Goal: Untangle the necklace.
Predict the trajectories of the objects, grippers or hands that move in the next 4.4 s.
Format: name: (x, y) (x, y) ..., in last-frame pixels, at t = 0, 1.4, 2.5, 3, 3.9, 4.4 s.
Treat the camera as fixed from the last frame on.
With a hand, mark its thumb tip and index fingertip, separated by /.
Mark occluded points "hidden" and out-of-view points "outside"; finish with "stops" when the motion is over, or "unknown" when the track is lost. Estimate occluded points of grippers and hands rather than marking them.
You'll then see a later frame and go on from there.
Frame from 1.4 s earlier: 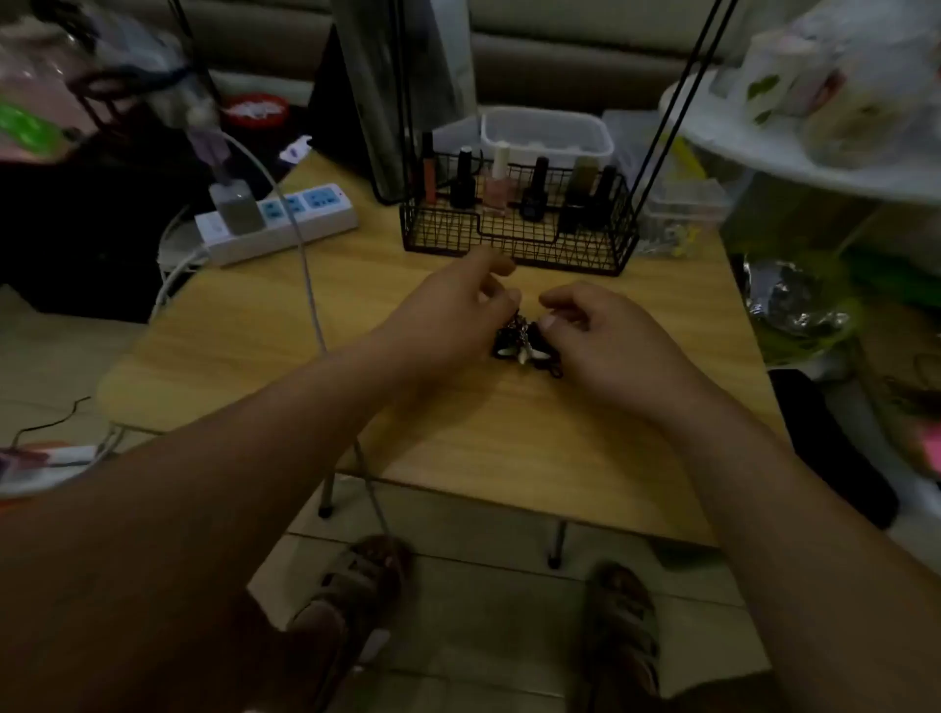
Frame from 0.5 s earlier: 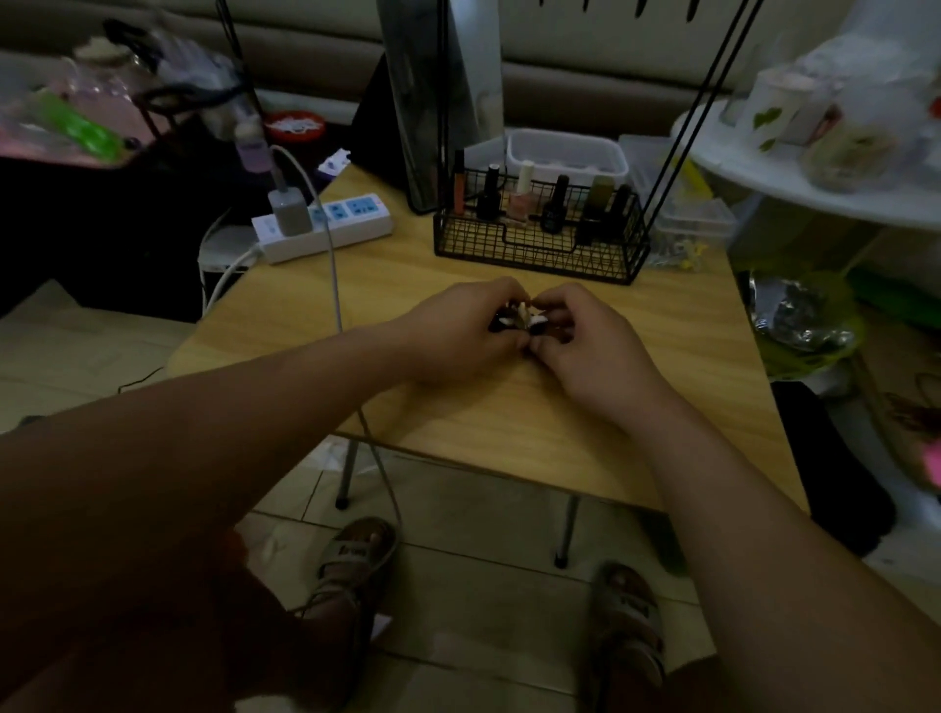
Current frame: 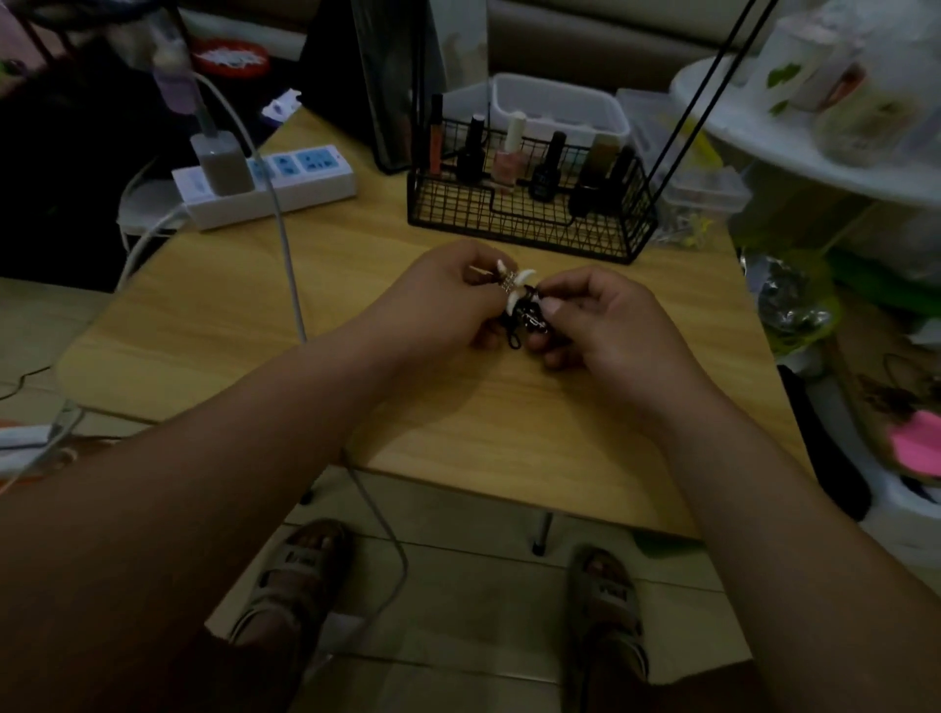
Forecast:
tangled bunch of necklaces: (520, 306) (525, 319) (518, 309) (521, 308) (537, 304) (556, 266)
left hand: (511, 294)/(517, 275) (521, 292)/(519, 287) (512, 271)/(506, 278) (514, 273)/(505, 280) (511, 270)/(505, 278) (521, 278)/(516, 285)
right hand: (549, 303)/(538, 294) (538, 295)/(531, 279) (525, 288)/(528, 284) (533, 289)/(531, 284) (553, 270)/(534, 283) (583, 246)/(565, 245)

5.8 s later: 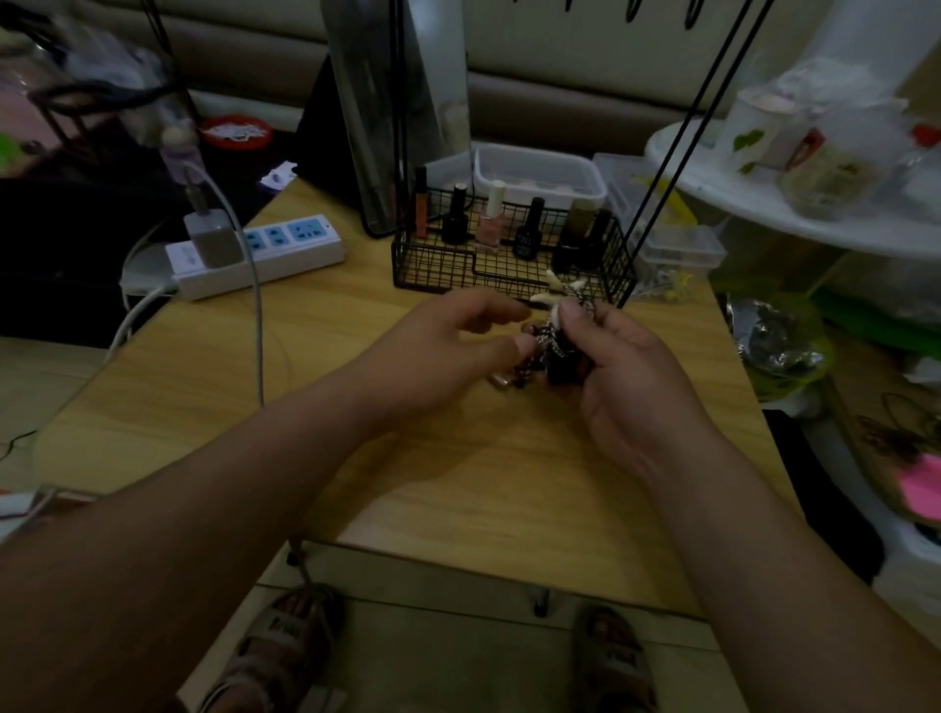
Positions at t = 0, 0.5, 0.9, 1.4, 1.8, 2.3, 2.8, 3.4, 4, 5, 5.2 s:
tangled bunch of necklaces: (553, 344) (525, 360) (537, 344) (526, 341) (504, 347) (507, 362) (478, 365) (513, 362) (509, 324) (496, 316) (472, 300)
left hand: (526, 338)/(530, 315) (521, 330)/(519, 326) (501, 305)/(501, 313) (505, 335)/(517, 322) (483, 311)/(498, 318) (452, 282)/(476, 271) (459, 300)/(471, 295) (495, 330)/(490, 331) (475, 280)/(471, 295) (460, 273)/(473, 289) (435, 260)/(447, 268)
right hand: (564, 307)/(548, 312) (523, 334)/(519, 323) (550, 307)/(546, 309) (580, 299)/(563, 308) (631, 290)/(602, 293) (639, 288)/(640, 310) (489, 379)/(505, 361) (551, 319)/(543, 326) (592, 316)/(560, 323) (620, 270)/(622, 307) (618, 275)/(625, 301)

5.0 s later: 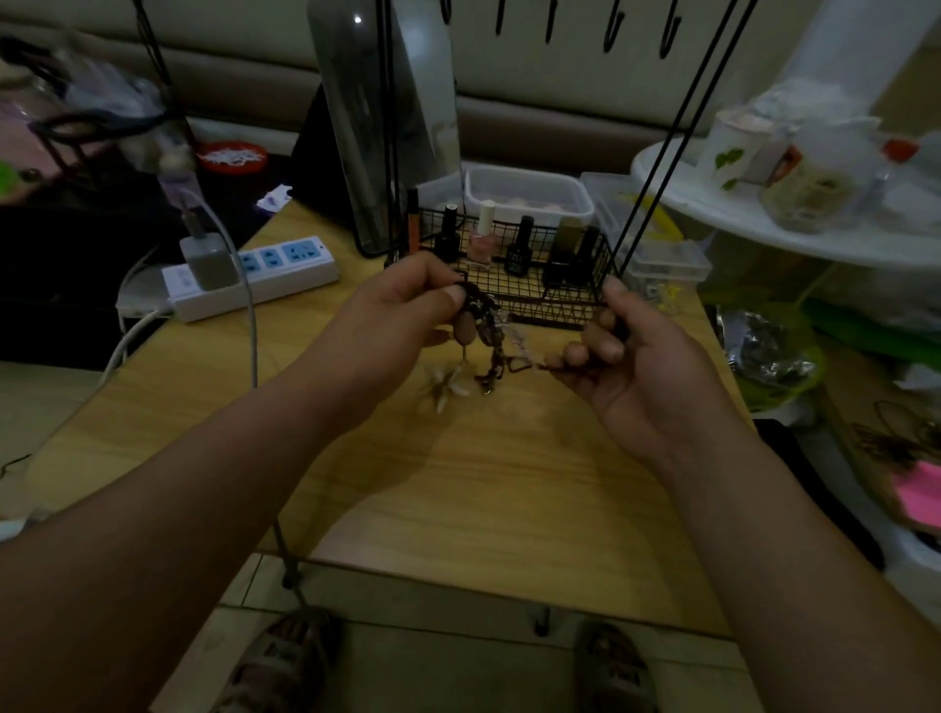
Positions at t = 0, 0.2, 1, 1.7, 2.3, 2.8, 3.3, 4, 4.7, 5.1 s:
tangled bunch of necklaces: (487, 332) (463, 318) (470, 383) (523, 367) (514, 381) (510, 396) (490, 382) (497, 378) (496, 362) (489, 371)
left hand: (451, 292)/(463, 306) (426, 280)/(438, 287) (483, 319)/(472, 340) (504, 360)/(509, 359) (479, 362)/(502, 346) (503, 354)/(498, 362) (488, 344)/(488, 354) (505, 352)/(510, 345) (471, 326)/(479, 316) (492, 321)/(499, 298)
right hand: (607, 286)/(609, 321) (604, 290)/(612, 316) (485, 349)/(494, 341) (541, 333)/(525, 316) (511, 356)/(505, 353) (513, 348)/(497, 333) (527, 353)/(520, 336) (514, 350)/(511, 345) (553, 337)/(544, 335) (509, 342)/(503, 341)

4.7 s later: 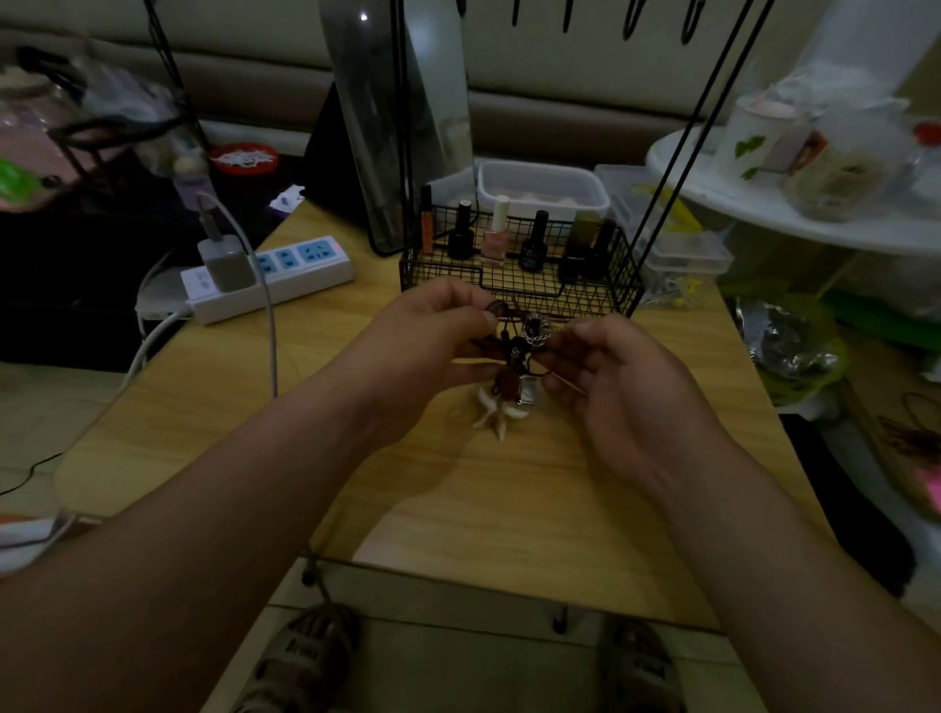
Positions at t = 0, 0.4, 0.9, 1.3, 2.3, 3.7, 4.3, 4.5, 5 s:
tangled bunch of necklaces: (515, 360) (509, 369) (526, 349) (530, 368) (533, 378) (533, 389) (533, 400) (538, 394) (548, 388)
left hand: (489, 324)/(497, 314) (511, 318)/(518, 295) (512, 322)/(531, 266) (528, 371)/(540, 350) (515, 364)/(530, 366) (525, 346)/(521, 348) (505, 330)/(508, 342) (501, 343)/(493, 347) (506, 377)/(533, 362)
right hand: (572, 333)/(563, 332) (528, 339)/(522, 339) (525, 354)/(540, 340) (549, 339)/(539, 340) (551, 343)/(546, 346) (545, 355)/(538, 334) (518, 362)/(519, 356) (539, 347)/(535, 347) (563, 334)/(556, 318)

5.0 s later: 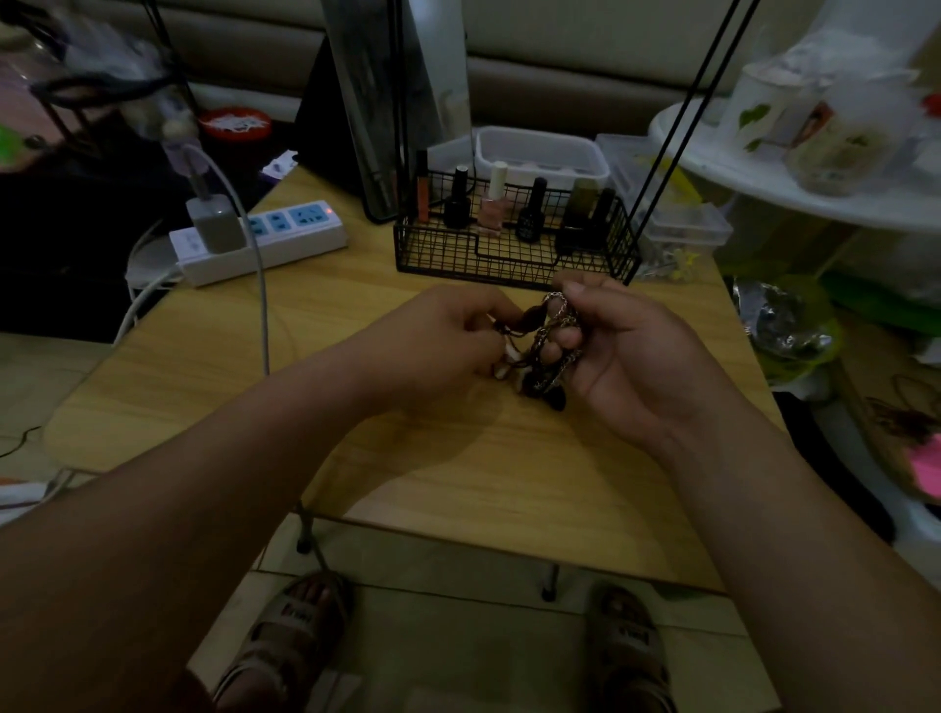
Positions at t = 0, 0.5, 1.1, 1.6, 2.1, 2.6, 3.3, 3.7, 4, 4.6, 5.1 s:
tangled bunch of necklaces: (541, 353) (536, 358) (493, 353) (509, 361) (516, 357) (503, 335) (499, 318) (491, 335) (492, 339) (507, 344) (486, 344)
left hand: (500, 341)/(527, 328) (479, 276)/(485, 287) (467, 279)/(449, 298) (485, 342)/(495, 278) (503, 353)/(492, 346) (504, 275)/(521, 282) (499, 288)/(529, 251) (501, 306)/(525, 278) (512, 292)/(533, 318) (499, 308)/(509, 319) (500, 287)/(500, 291)
right hand: (558, 298)/(551, 282) (547, 309)/(549, 303) (578, 293)/(559, 315) (562, 318)/(565, 293) (497, 367)/(498, 346) (569, 267)/(554, 273) (520, 313)/(541, 292) (568, 292)/(565, 294) (582, 269)/(576, 261) (610, 258)/(602, 248) (510, 328)/(509, 308)

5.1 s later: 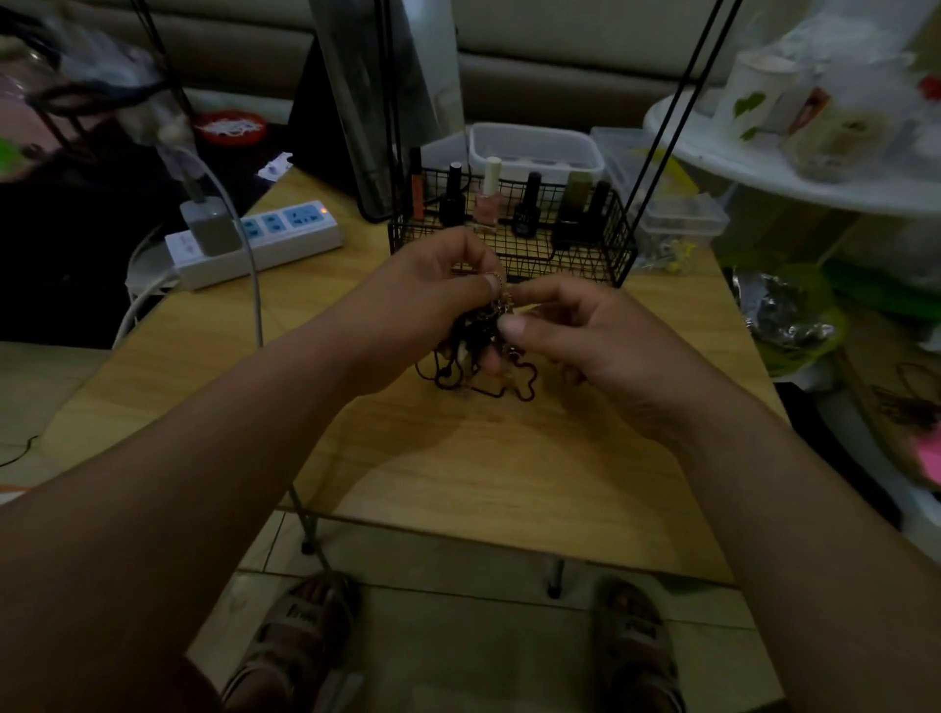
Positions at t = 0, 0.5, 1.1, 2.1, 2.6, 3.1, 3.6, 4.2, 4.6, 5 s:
tangled bunch of necklaces: (482, 340) (499, 335) (496, 332) (487, 335) (488, 343) (481, 340) (495, 338) (500, 354) (480, 352) (485, 360)
left hand: (494, 283)/(495, 287) (498, 286)/(479, 300) (487, 298)/(493, 303) (494, 301)/(503, 317) (492, 290)/(504, 299) (495, 268)/(497, 306) (473, 253)/(496, 298) (507, 332)/(504, 341) (485, 295)/(482, 313) (499, 291)/(504, 329)
right hand: (505, 323)/(504, 303) (529, 299)/(526, 311) (529, 334)/(519, 303) (555, 293)/(552, 289) (518, 314)/(514, 316) (501, 314)/(514, 316) (545, 313)/(534, 300) (612, 273)/(604, 256) (566, 317)/(551, 327) (502, 324)/(493, 318)

